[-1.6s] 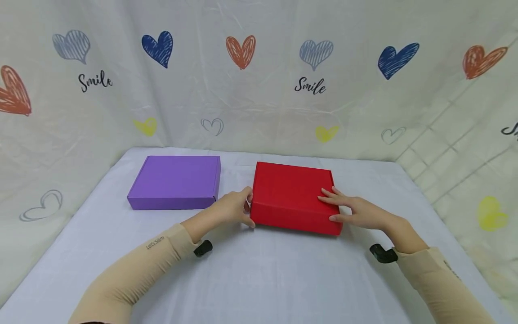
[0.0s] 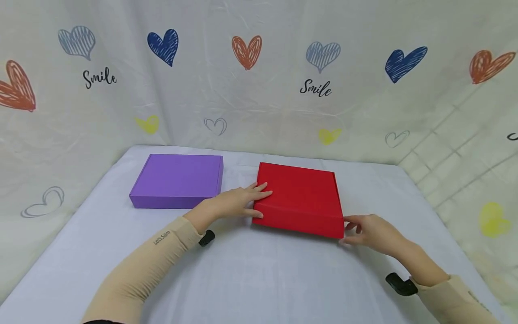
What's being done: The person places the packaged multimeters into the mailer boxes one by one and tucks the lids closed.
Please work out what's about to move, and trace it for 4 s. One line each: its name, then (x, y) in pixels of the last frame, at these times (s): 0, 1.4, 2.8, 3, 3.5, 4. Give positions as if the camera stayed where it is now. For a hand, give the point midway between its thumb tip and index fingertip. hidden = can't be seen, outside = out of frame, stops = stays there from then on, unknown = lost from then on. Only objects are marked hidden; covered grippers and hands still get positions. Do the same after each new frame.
right hand: (348, 235) (350, 234) (340, 216) stops

